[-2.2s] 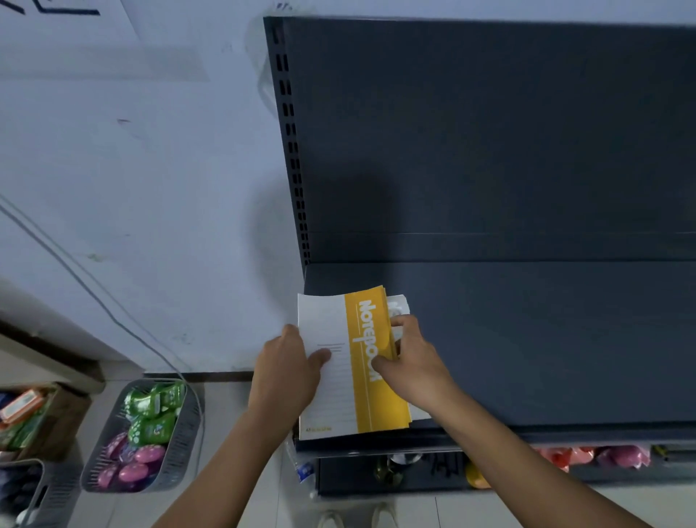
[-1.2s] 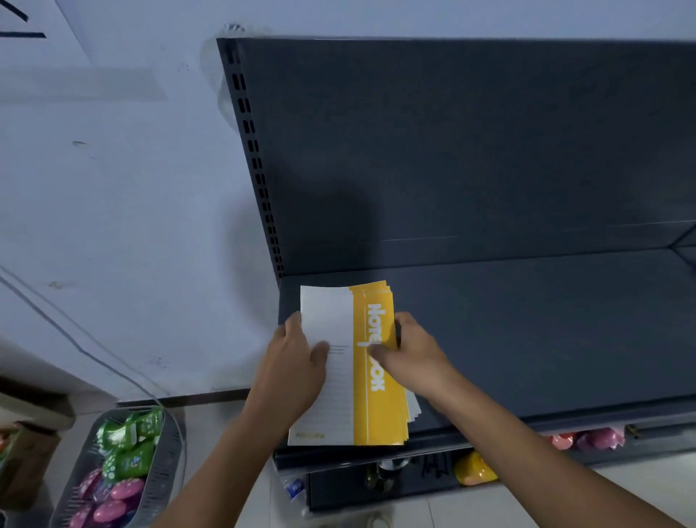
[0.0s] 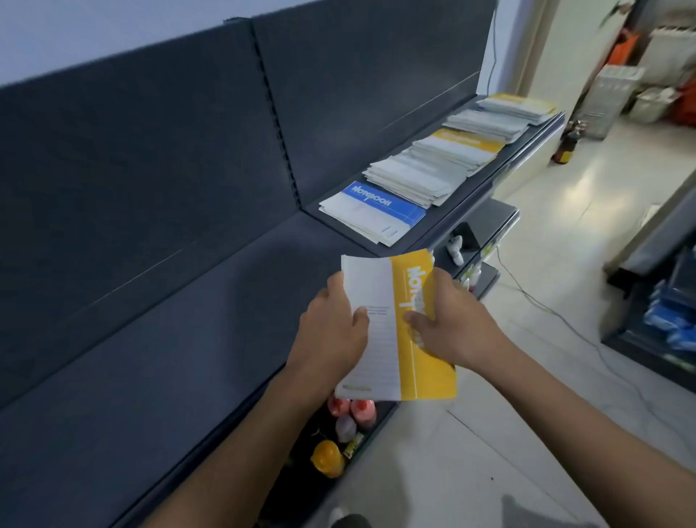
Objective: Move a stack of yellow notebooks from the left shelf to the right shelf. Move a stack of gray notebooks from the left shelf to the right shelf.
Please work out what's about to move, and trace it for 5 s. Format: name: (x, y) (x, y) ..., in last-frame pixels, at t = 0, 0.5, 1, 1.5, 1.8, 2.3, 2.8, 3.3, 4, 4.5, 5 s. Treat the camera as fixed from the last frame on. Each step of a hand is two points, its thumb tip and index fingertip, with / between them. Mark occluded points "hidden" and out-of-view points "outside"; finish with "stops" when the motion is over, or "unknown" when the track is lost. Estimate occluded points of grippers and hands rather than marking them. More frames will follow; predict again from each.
stack of yellow notebooks: (394, 326) (460, 228) (536, 158) (606, 125) (595, 108) (566, 85) (534, 90) (529, 99) (529, 99) hidden hidden
left hand: (362, 303)/(346, 271) (435, 203)/(422, 179) (516, 136)/(507, 114) (591, 107)/(580, 88) (582, 88)/(568, 74) (551, 71)/(539, 59) (523, 83)/(506, 72) (520, 94)/(506, 90) (504, 104)/(491, 108) (473, 176)/(457, 183) (430, 276)/(411, 286)
right hand: (404, 310)/(426, 287) (473, 213)/(485, 201) (551, 147)/(564, 138) (622, 114)/(630, 107) (609, 99)/(612, 90) (577, 75)/(573, 66) (535, 84)/(522, 78) (534, 92)/(519, 91) (516, 92)/(502, 93) (469, 148)/(452, 150) (407, 239)/(388, 244)

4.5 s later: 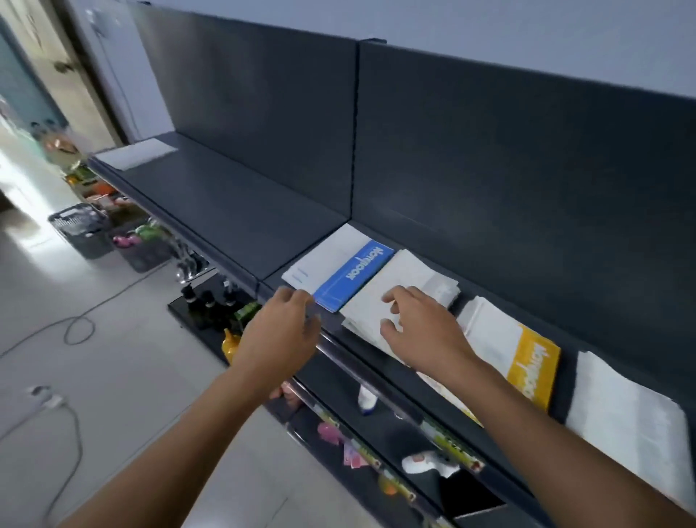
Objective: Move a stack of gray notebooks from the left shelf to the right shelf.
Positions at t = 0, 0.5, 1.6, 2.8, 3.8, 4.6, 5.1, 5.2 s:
stack of gray notebooks: (136, 153) (136, 153) (136, 153) (135, 152) (129, 149) (142, 156) (155, 212) (158, 222)
left hand: (316, 311)/(313, 299) (171, 258)/(172, 250) (55, 154)/(63, 152) (135, 142)/(138, 135) (131, 138)/(140, 133) (150, 142)/(162, 137) (168, 192)/(189, 183) (173, 200)/(195, 192)
right hand: (384, 315)/(383, 296) (214, 242)/(217, 232) (103, 159)/(113, 154) (141, 146)/(160, 149) (136, 144)/(154, 146) (143, 156)/(159, 161) (156, 216)/(169, 224) (159, 226)/(173, 234)

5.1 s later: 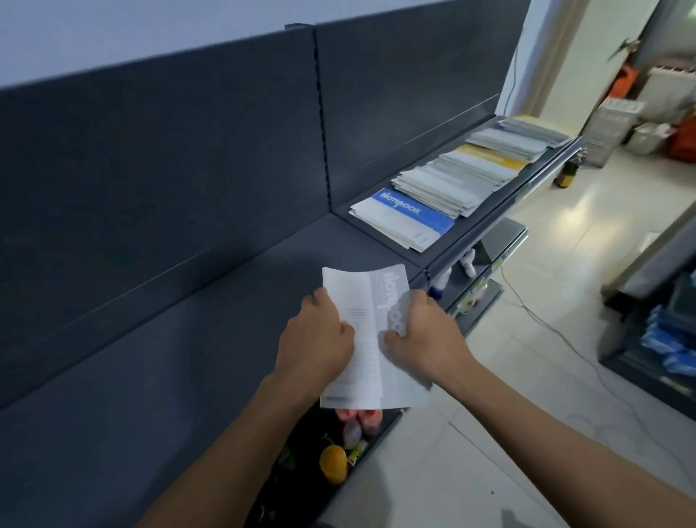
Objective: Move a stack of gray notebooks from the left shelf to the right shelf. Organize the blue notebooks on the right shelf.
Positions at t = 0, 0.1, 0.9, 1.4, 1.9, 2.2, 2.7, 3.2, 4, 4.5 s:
stack of gray notebooks: (370, 337) (401, 321) (516, 212) (536, 187) (526, 172) (489, 159) (456, 171) (453, 176) stops
left hand: (342, 314)/(325, 291) (370, 299)/(353, 277) (494, 196)/(479, 185) (514, 176)/(498, 165) (500, 167)/(478, 158) (465, 158)/(447, 150) (435, 175)/(415, 169) (432, 178)/(415, 173) (390, 207)/(368, 210) (400, 212)/(376, 224)
right hand: (386, 327)/(405, 306) (414, 313)/(431, 291) (524, 212)/(538, 201) (545, 187)/(553, 177) (528, 169)/(527, 157) (492, 156)/(490, 145) (457, 166)/(453, 155) (450, 173)/(441, 163) (415, 195)/(406, 187) (406, 213)/(405, 202)

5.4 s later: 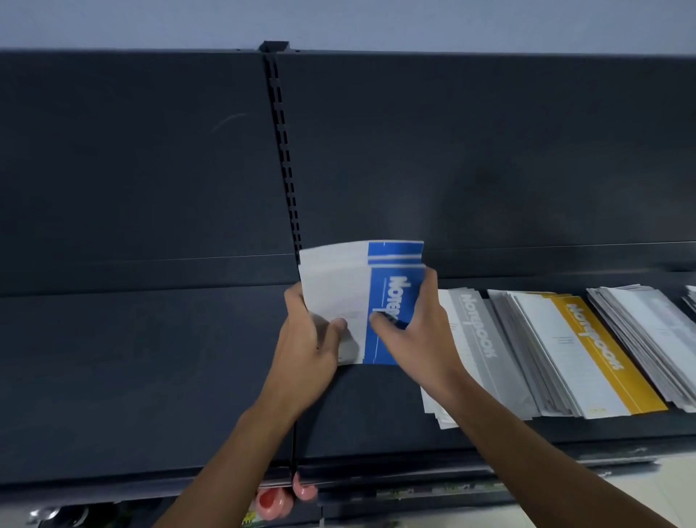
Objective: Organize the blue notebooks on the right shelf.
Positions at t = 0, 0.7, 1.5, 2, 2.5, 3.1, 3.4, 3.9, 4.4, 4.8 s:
stack of gray notebooks: (478, 352) (478, 352) (478, 352) (467, 353) (475, 352) (475, 356) (475, 342) (501, 315) stops
stack of blue notebooks: (361, 304) (363, 313) (351, 357) (340, 357) stops
left hand: (336, 319)/(324, 293) (318, 324)/(317, 320) (331, 337)/(305, 318) (441, 323)/(414, 305) (465, 328)/(414, 315) (457, 324)/(422, 320) (457, 322)/(441, 307) (470, 328)/(435, 256) (477, 338)/(447, 275) (474, 347)/(440, 278)
right hand: (378, 314)/(401, 279) (393, 326)/(400, 308) (381, 332)/(388, 310) (479, 329)/(493, 316) (482, 333)/(491, 324) (475, 340)/(480, 325) (478, 334)/(486, 310) (498, 325)/(526, 276) (501, 336)/(537, 296) (501, 347)/(533, 307)

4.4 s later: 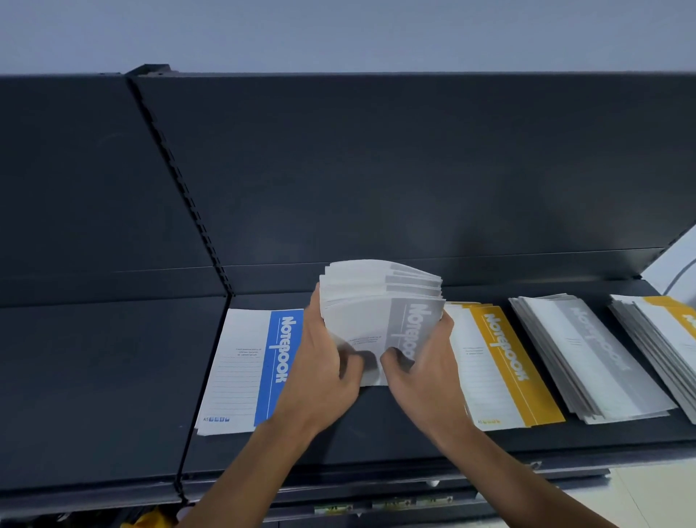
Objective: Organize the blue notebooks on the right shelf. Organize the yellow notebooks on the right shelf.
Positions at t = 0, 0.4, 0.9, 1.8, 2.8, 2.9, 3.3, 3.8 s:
stack of gray notebooks: (381, 323) (381, 328) (379, 325) (367, 367) stops
thick stack of yellow notebooks: (500, 365) (500, 365) (500, 365) (500, 365) (482, 368) (483, 368) (493, 344) (510, 317)
left hand: (359, 349)/(332, 287) (361, 359)/(330, 290) (355, 353)/(332, 290) (355, 340)/(333, 298) (473, 340)/(430, 328) (474, 341)/(433, 327) (469, 337)/(462, 306) (499, 324)/(461, 266)
right hand: (388, 347)/(422, 307) (387, 359)/(421, 318) (390, 352)/(420, 319) (399, 339)/(414, 314) (483, 352)/(497, 328) (485, 354)/(497, 328) (500, 336)/(526, 287) (516, 324)/(548, 290)

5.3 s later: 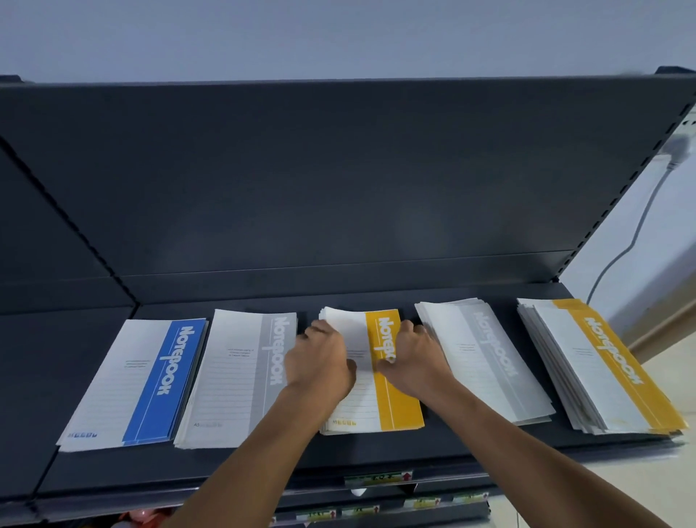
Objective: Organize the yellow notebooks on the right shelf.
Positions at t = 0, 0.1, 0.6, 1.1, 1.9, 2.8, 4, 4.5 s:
thick stack of gray notebooks: (485, 360) (485, 360) (479, 364) (479, 367) (491, 328) (502, 326) (487, 364) (487, 364)
left hand: (346, 356)/(321, 325) (361, 339)/(334, 303) (457, 347)/(438, 318) (466, 347)/(430, 333) (480, 340)/(460, 284) (483, 337)/(462, 297) (542, 326)/(515, 292) (592, 356)/(544, 316)
right hand: (374, 360)/(397, 332) (384, 350)/(400, 322) (495, 345)/(510, 330) (495, 352)/(509, 332) (507, 337)/(519, 302) (526, 346)/(550, 316) (575, 333)/(579, 303) (618, 350)/(623, 341)

